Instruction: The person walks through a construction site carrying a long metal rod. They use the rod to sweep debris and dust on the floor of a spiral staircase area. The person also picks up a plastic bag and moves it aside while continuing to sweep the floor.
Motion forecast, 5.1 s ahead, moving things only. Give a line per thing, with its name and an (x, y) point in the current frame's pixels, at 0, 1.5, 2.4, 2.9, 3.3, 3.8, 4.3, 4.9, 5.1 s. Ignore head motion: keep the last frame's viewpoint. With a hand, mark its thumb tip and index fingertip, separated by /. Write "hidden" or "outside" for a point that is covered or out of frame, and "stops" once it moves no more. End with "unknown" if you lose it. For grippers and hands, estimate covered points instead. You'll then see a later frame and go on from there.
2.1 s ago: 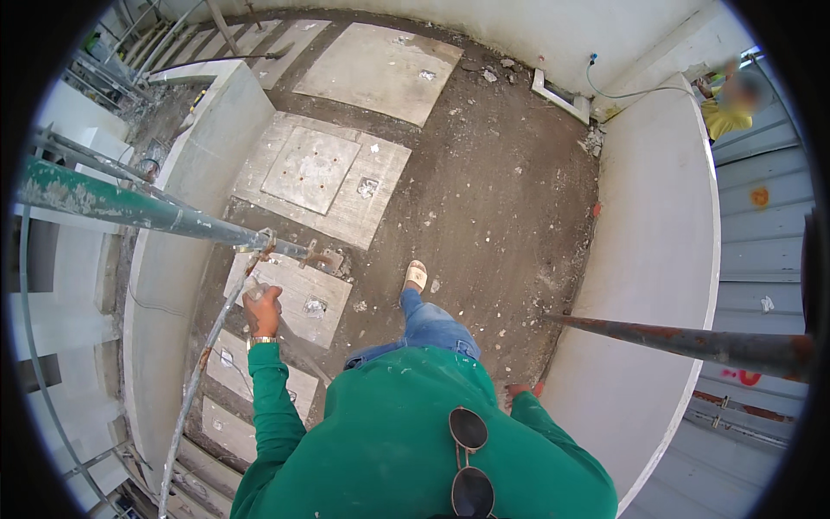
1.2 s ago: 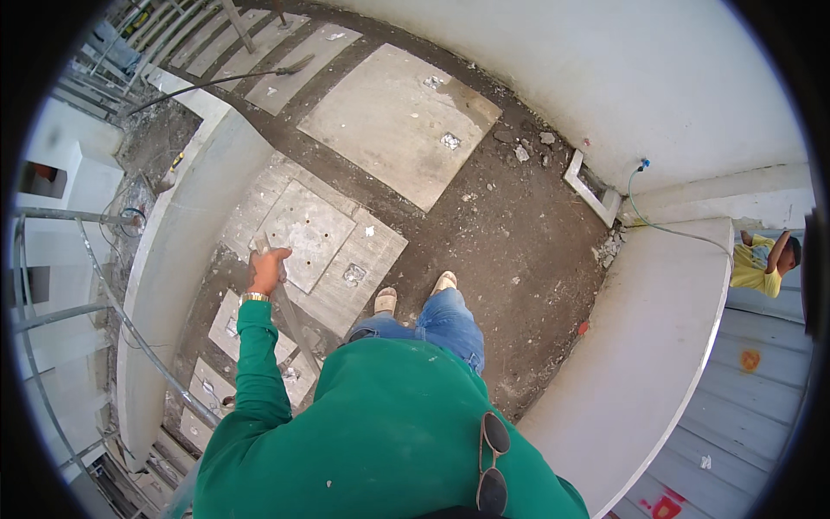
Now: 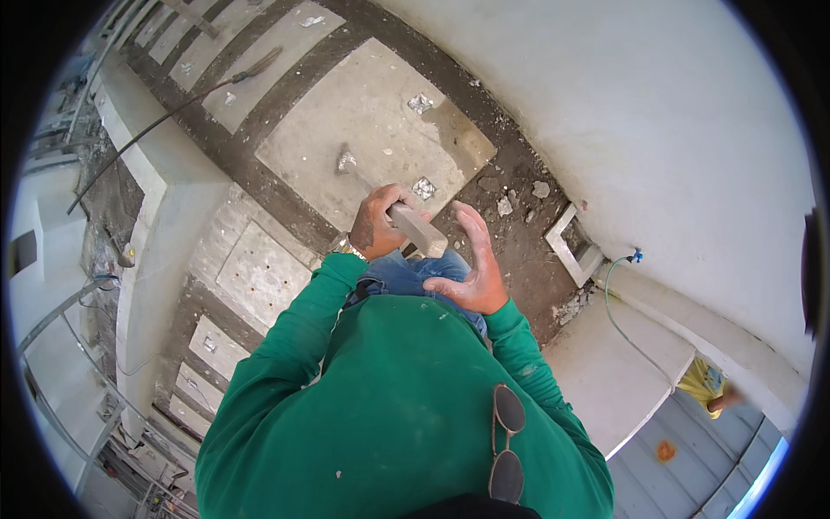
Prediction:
broom with wooden handle: (383, 201) (582, 202) (451, 71) (257, 112) (255, 167) (238, 162) (172, 122) (172, 124) (155, 146)
left hand: (422, 210)/(403, 208) (559, 221)/(565, 218) (463, 74)/(459, 69) (270, 104)/(264, 104) (257, 160)/(252, 164) (239, 156)/(236, 158) (152, 156)/(161, 148) (161, 144)/(172, 132) (141, 163)/(152, 153)
right hand: (430, 270)/(449, 222) (621, 232)/(635, 229) (549, 70)/(547, 62) (490, 126)/(489, 133) outside outside outside (193, 40)/(197, 40) (171, 73)/(175, 72)

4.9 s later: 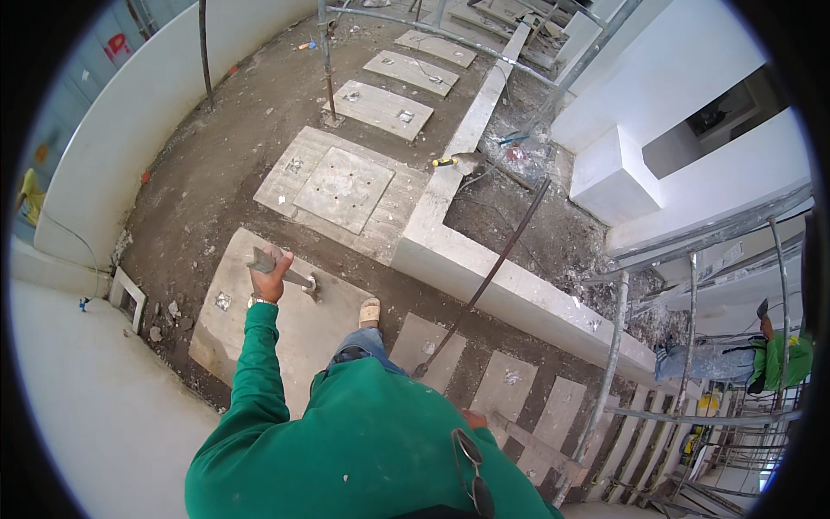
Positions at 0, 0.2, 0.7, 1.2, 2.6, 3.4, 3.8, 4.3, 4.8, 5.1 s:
broom with wooden handle: (288, 275) (298, 250) (290, 286) (285, 357) (197, 180) (207, 72) (219, 54) (237, 35) (225, 22) (220, 23)
broom with dark metal pipe handle: (490, 275) (490, 275) (498, 274) (492, 274) (349, 120) (321, 90) (324, 62) outside outside outside
left hand: (292, 253)/(280, 265) (317, 232)/(303, 243) (295, 281)/(285, 295) (288, 344)/(283, 360) (200, 165)/(196, 172) (215, 65)/(211, 69) (228, 47)/(221, 52) (243, 30)/(239, 34) (236, 22)/(233, 23) (233, 23)/(231, 23)
right hand: (462, 408)/(461, 408) (471, 367)/(469, 369) (501, 267)/(525, 262) (482, 255)/(485, 261) (321, 108)/(326, 108) (300, 69)/(306, 72) (308, 43)/(312, 45) outside outside outside

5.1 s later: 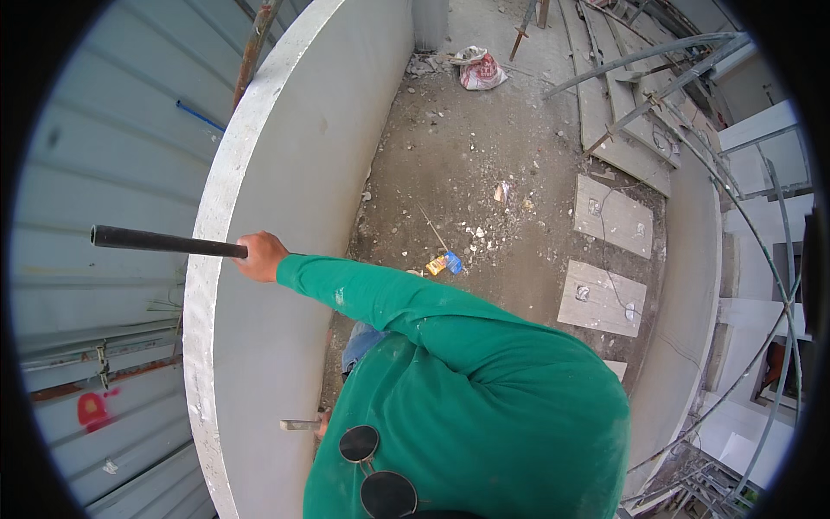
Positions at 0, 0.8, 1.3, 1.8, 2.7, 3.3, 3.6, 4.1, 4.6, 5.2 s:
broom with wooden handle: (311, 426) (289, 382) (277, 373) (338, 360) (547, 266) (587, 181) (584, 218) (581, 187) (569, 211) (570, 209)
broom with dark metal pipe handle: (253, 252) (256, 261) (300, 255) stops
blue plastic wrapper: (454, 262) (454, 262) (454, 262) (454, 262) (454, 262) (555, 161) (514, 129) stops
yellow snack wrapper: (437, 265) (437, 265) (437, 265) (437, 265) (437, 265) (537, 140) (456, 105) stops
left hand: (333, 400)/(332, 405) (303, 375)/(302, 378) (291, 360)/(290, 364) (334, 339)/(334, 343) (545, 269)/(537, 261) (577, 176)/(569, 179) (579, 224)/(573, 222) (574, 188)/(574, 184) (562, 220)/(558, 215) (555, 225)/(553, 221)
right hand: (237, 258)/(247, 257) (278, 277)/(289, 251) (505, 394)/(509, 394) (518, 396)/(516, 395) (600, 265)/(609, 263) (654, 221)/(655, 201) (657, 173)/(660, 169) (646, 182)/(652, 173) (634, 183)/(639, 177) (650, 170)/(647, 165)

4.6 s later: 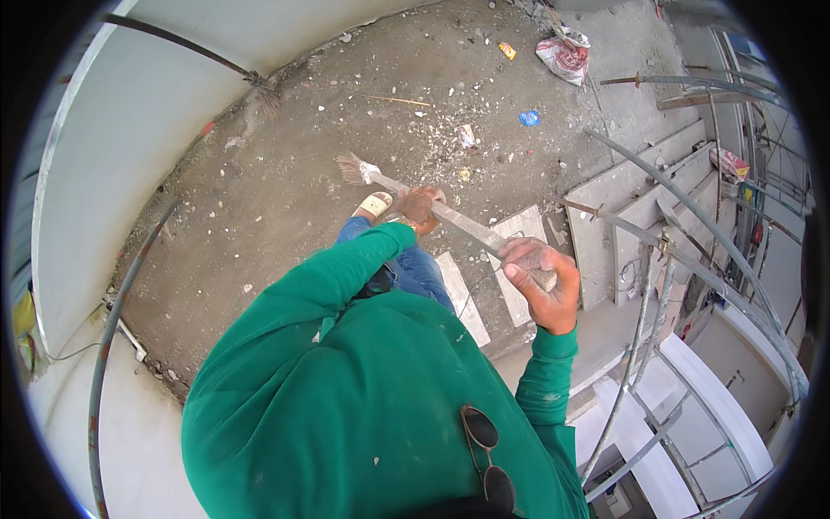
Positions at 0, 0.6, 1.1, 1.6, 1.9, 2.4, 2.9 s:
broom with wooden handle: (434, 208) (420, 203) (459, 99) (431, 68) (465, 66) (480, 1) outside
left hand: (441, 211)/(442, 204) (419, 207)/(422, 201) (475, 124)/(475, 115) (451, 107)/(456, 99) (478, 91)/(480, 81) (328, 156)/(319, 165) (328, 129)/(307, 138)
right hand: (516, 269)/(531, 271) (545, 285)/(553, 275) (550, 130)/(565, 129) (576, 75)/(593, 82) (574, 42)/(583, 48) outside outside

